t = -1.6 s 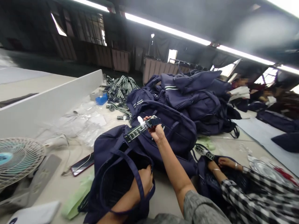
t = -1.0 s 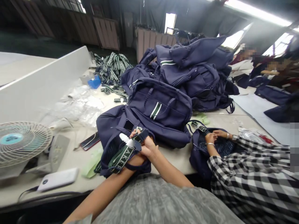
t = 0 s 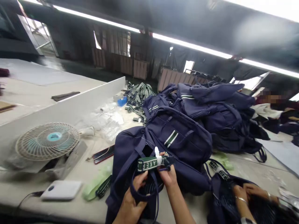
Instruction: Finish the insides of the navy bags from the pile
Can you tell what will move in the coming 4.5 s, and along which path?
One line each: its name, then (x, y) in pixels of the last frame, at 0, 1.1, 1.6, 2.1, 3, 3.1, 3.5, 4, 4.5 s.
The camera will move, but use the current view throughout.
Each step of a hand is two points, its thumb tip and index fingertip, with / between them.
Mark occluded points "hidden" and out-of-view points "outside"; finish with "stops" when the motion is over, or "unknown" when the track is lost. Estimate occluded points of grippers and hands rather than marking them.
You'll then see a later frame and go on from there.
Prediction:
navy bag with striped lining: (132, 171) (132, 167) (139, 168) (138, 169) (141, 172) (141, 172) (140, 174) (137, 169) (135, 170)
folded green lettered strap: (154, 163) (157, 168) (158, 169) (161, 165) (168, 172) (168, 171) (165, 174) (160, 185) (147, 190)
left hand: (147, 195)/(147, 176) (150, 201)/(145, 186) (150, 212)/(139, 213) (143, 187)/(141, 183) (119, 149)/(124, 146) unknown
right hand: (163, 155)/(164, 150) (165, 154)/(166, 151) (167, 155)/(167, 152) (169, 154)/(171, 153) (171, 155)/(173, 154) (171, 155)/(172, 154) (167, 156)/(169, 155) (158, 163)/(157, 164) (143, 168)/(141, 171)

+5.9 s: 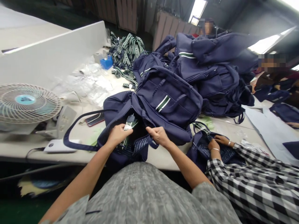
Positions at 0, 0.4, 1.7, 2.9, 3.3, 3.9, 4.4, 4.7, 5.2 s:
navy bag with striped lining: (124, 128) (125, 127) (132, 130) (126, 130) (127, 130) (124, 132) (126, 128) (123, 129) (123, 129)
folded green lettered strap: (128, 129) (139, 141) (128, 135) hidden (102, 130) (83, 137) (100, 149) (121, 145) (130, 144)
left hand: (132, 130)/(129, 130) (142, 142)/(139, 143) (133, 125)/(132, 127) unknown
right hand: (148, 128)/(155, 138) (170, 123)/(171, 127) (160, 133)/(161, 135) (146, 127)/(147, 134) (149, 130)/(149, 135) (122, 144)/(117, 142) (112, 147)/(112, 147) (133, 127)/(128, 131) (133, 131)/(133, 127)

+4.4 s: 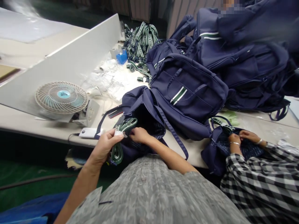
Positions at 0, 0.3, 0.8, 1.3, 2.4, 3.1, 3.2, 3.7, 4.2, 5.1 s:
folded green lettered strap: (120, 137) (137, 135) (145, 134) (141, 132) (142, 134) (143, 135) (143, 135) (142, 136) stops
left hand: (124, 135)/(124, 132) (142, 136)/(139, 135) (138, 126)/(139, 127) (139, 128)/(140, 128) (137, 133)/(140, 132) (138, 136)/(140, 135) stops
right hand: (130, 136)/(130, 136) (148, 119)/(143, 123) (148, 123)/(148, 119) (140, 120)/(140, 114) (142, 125)/(140, 125) (144, 126)/(143, 127) (144, 126)/(143, 127) (144, 127)/(143, 128) (144, 128)/(142, 128) (142, 128)/(141, 129)

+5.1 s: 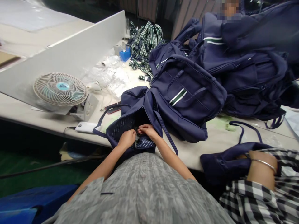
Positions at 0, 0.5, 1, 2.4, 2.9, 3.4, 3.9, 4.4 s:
left hand: (134, 133)/(136, 136) (132, 137)/(135, 139) (131, 135)/(136, 131) (141, 131)/(144, 126) (139, 133)/(143, 124) (136, 141)/(138, 130) (135, 142)/(138, 141) (129, 140)/(131, 137)
right hand: (139, 127)/(138, 128) (212, 137)/(205, 139) (153, 130)/(153, 128) (141, 130)/(142, 127) (140, 129)/(142, 130) (170, 131)/(163, 135) (185, 130)/(177, 131) (132, 134)/(133, 134)

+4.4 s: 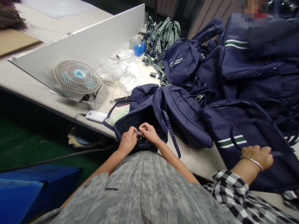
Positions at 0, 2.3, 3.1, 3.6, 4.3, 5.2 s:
left hand: (135, 134)/(137, 132) (116, 126)/(115, 120) (115, 131)/(117, 124) (115, 130)/(117, 122) (127, 131)/(128, 131) (127, 128)/(126, 130)
right hand: (139, 129)/(140, 130) (120, 134)/(123, 135) (122, 135)/(123, 139) (120, 136)/(123, 139) (130, 134)/(134, 134) (129, 133)/(129, 130)

